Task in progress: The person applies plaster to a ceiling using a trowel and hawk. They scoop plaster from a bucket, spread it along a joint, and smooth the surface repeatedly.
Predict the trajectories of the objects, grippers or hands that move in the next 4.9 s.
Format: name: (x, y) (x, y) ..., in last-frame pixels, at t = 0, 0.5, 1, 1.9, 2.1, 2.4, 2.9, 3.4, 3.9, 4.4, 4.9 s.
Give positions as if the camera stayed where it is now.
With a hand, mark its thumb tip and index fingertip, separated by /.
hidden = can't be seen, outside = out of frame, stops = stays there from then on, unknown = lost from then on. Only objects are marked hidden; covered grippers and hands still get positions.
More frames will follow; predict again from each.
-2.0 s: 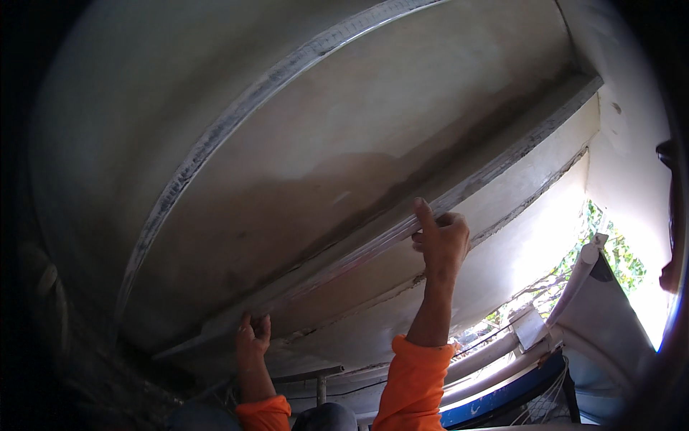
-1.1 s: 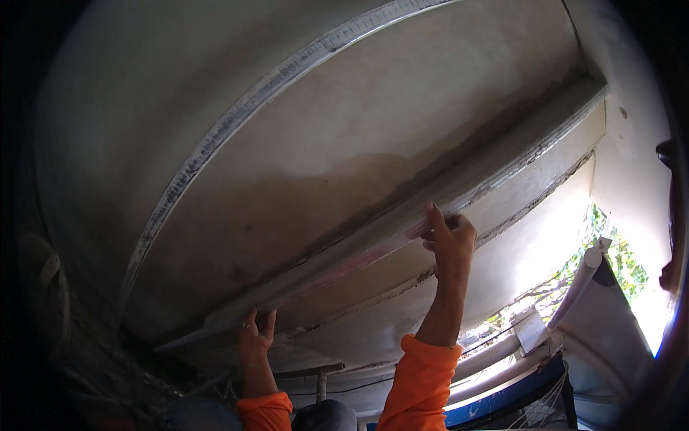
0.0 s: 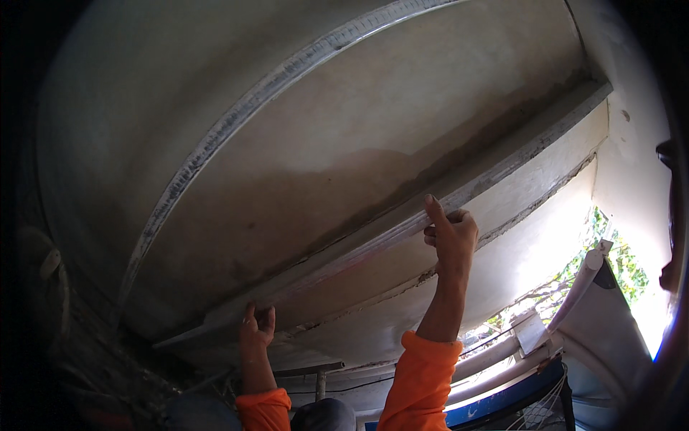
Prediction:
long aluminium straightedge: (379, 241) (378, 234) (376, 234) (381, 306) (364, 316) (334, 324) (300, 322) (274, 239) (248, 174) (240, 155) (248, 149)
left hand: (250, 301)/(256, 300) (243, 293)/(254, 300) (240, 288)/(254, 299) (257, 334)/(252, 327) (226, 336)/(233, 328) (220, 344)/(231, 340) (203, 347)/(212, 336) (177, 339)/(187, 324) (179, 328)/(188, 317) (189, 329)/(198, 320) (192, 328)/(200, 319)
right hand: (429, 197)/(442, 216) (421, 189)/(439, 215) (420, 184)/(439, 215) (404, 284)/(416, 285) (407, 296)/(417, 297) (399, 294)/(410, 290) (339, 321)/(352, 286) (234, 250)/(247, 237) (207, 208)/(218, 193) (199, 200)/(208, 189) (201, 207)/(212, 188)

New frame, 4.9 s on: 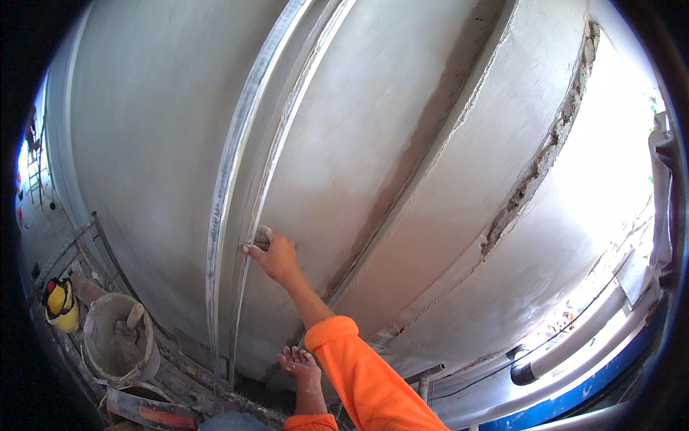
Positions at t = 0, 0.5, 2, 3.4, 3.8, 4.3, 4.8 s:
long aluminium straightedge: (262, 189) (280, 174) (242, 274) stops
rectangular steel trowel with red handle: (153, 413) (153, 413) (153, 413) (159, 422) (170, 412) (169, 366) hidden
left hand: (276, 356)/(286, 347) (282, 355)/(290, 347) (393, 338)/(397, 331) outside outside (186, 402)/(180, 387) unknown
right hand: (247, 247)/(255, 230) (253, 241)/(257, 231) (351, 415)/(350, 411) outside/(181, 408) (199, 404)/(191, 389) (200, 377)/(180, 382) (164, 424)/(161, 416)

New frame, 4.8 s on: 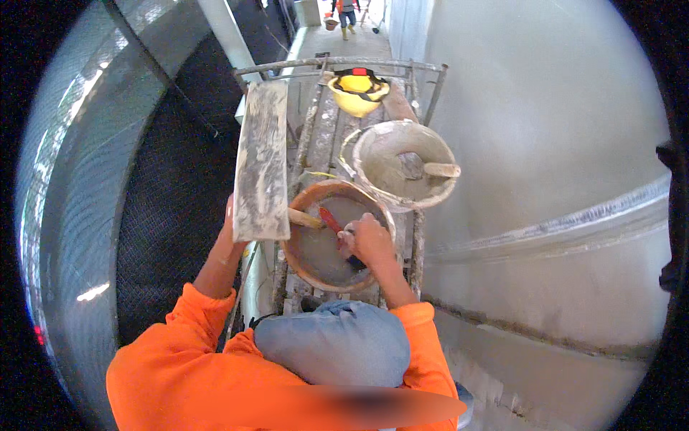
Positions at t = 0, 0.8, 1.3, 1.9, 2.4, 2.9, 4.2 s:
rectangular steel trowel with red handle: (262, 162) (300, 257) (291, 266) (277, 234) (309, 194) (293, 201) (276, 185)
red paintbrush: (340, 234) (334, 254) (355, 228) (365, 230) (380, 202) (367, 231) (375, 239)
left hand: (258, 185)/(268, 175) (285, 263)/(301, 262) (271, 262)/(288, 265) (261, 240)/(276, 241) (305, 236)/(317, 224) (294, 229)/(300, 208) (273, 204)/(275, 178)
right hand: (346, 237)/(352, 231) (335, 265)/(336, 252) (356, 231)/(359, 223) (362, 229)/(366, 231) (368, 199)/(370, 203) (354, 227)/(362, 230) (370, 229)/(371, 227)

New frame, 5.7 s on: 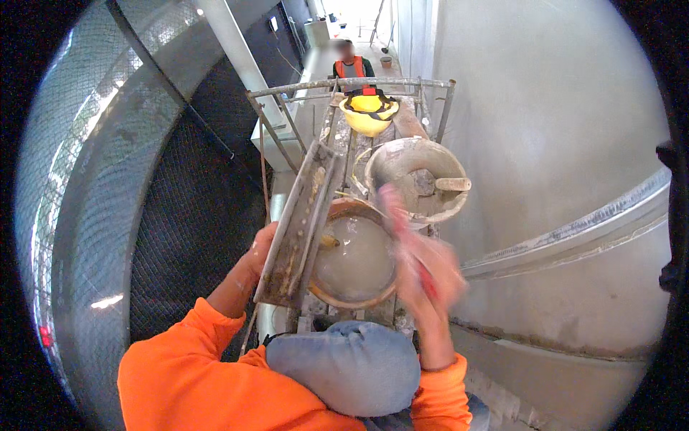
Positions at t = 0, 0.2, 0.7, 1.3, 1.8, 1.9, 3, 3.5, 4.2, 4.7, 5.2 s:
rectangular steel trowel with red handle: (299, 224) (305, 226) (316, 209) (306, 226) (336, 210) (336, 209) (234, 156) (265, 206) (254, 205) (234, 173) (342, 92)
red paintbrush: (407, 237) (401, 234) (346, 268) (396, 207) (375, 233) (374, 237) (405, 243) (383, 248) (376, 248) (360, 241) (396, 227)
left hand: (288, 224)/(313, 231) (296, 220)/(319, 229) (306, 206)/(328, 212) (292, 226)/(315, 232) (323, 218)/(330, 204) (323, 216)/(330, 203) (230, 158)/(231, 162) (266, 203)/(263, 209) (253, 200)/(250, 205) (237, 179)/(226, 177) (330, 171)/(337, 156)
right hand: (401, 241)/(408, 231) (404, 244)/(411, 233) (359, 286)/(354, 276) (390, 218)/(394, 207) (380, 208)/(381, 215) (380, 212)/(381, 222) (413, 247)/(414, 247) (389, 250)/(390, 248) (381, 247)/(384, 246) (368, 247)/(370, 241) (416, 217)/(413, 221)

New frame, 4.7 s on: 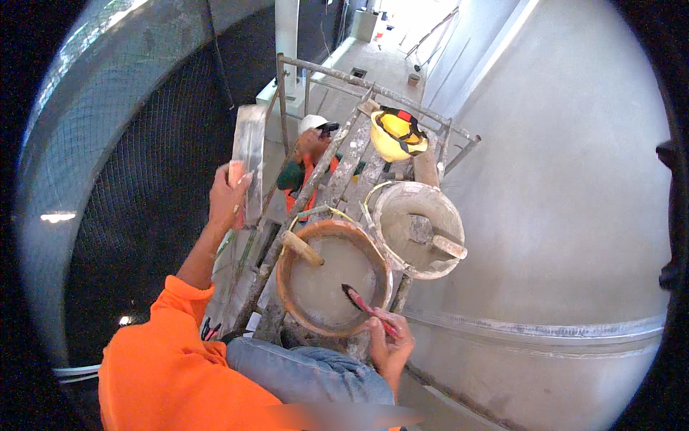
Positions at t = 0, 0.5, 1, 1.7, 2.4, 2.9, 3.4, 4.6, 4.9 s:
rectangular steel trowel with red handle: (247, 167) (438, 182) (498, 389) outside outside hidden hidden hidden hidden
red paintbrush: (369, 310) (418, 324) (434, 425) outside outside outside outside outside outside
left hand: (248, 177)/(235, 165) (389, 263)/(399, 244) (427, 417)/(447, 407) outside outside outside outside outside outside
right hand: (375, 320)/(379, 314) (441, 326)/(433, 322) outside/(456, 429) outside outside unknown

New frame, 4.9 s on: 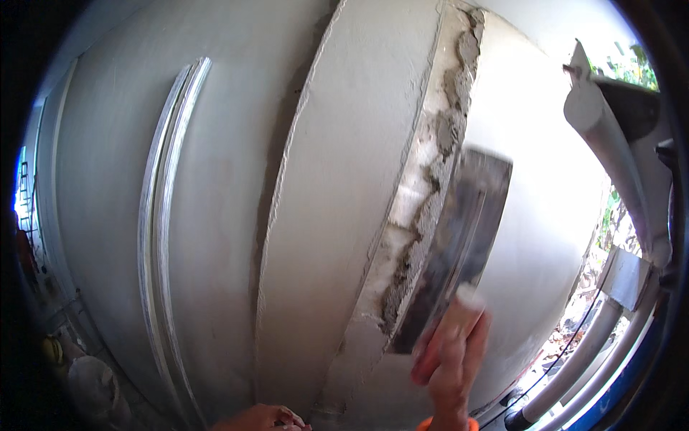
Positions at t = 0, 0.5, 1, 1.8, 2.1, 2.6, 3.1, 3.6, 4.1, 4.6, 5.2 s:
rectangular steel trowel with red handle: (454, 256) (441, 38) (426, 18) (408, 17) (417, 8) (413, 9) (411, 22) (342, 372) (393, 383) (470, 158) (469, 123)
red paintbrush: (291, 426) (236, 402) hidden hidden hidden hidden hidden (200, 407) outside outside (202, 428)
left hand: (294, 430)/(301, 426) (239, 404)/(243, 399) (201, 411)/(203, 410) (178, 414)/(177, 417) (181, 417)/(181, 419) (183, 420)/(184, 421) (189, 422)/(190, 423) (211, 416)/(210, 406) outside outside outside/(211, 429)
right hand: (455, 319)/(453, 302) (456, 5)/(447, 37) outside/(434, 17) outside/(415, 22) outside/(418, 11) outside/(415, 15) outside/(415, 31) (348, 417)/(353, 401) (421, 403)/(406, 392) (470, 184)/(472, 194) (472, 132)/(477, 151)

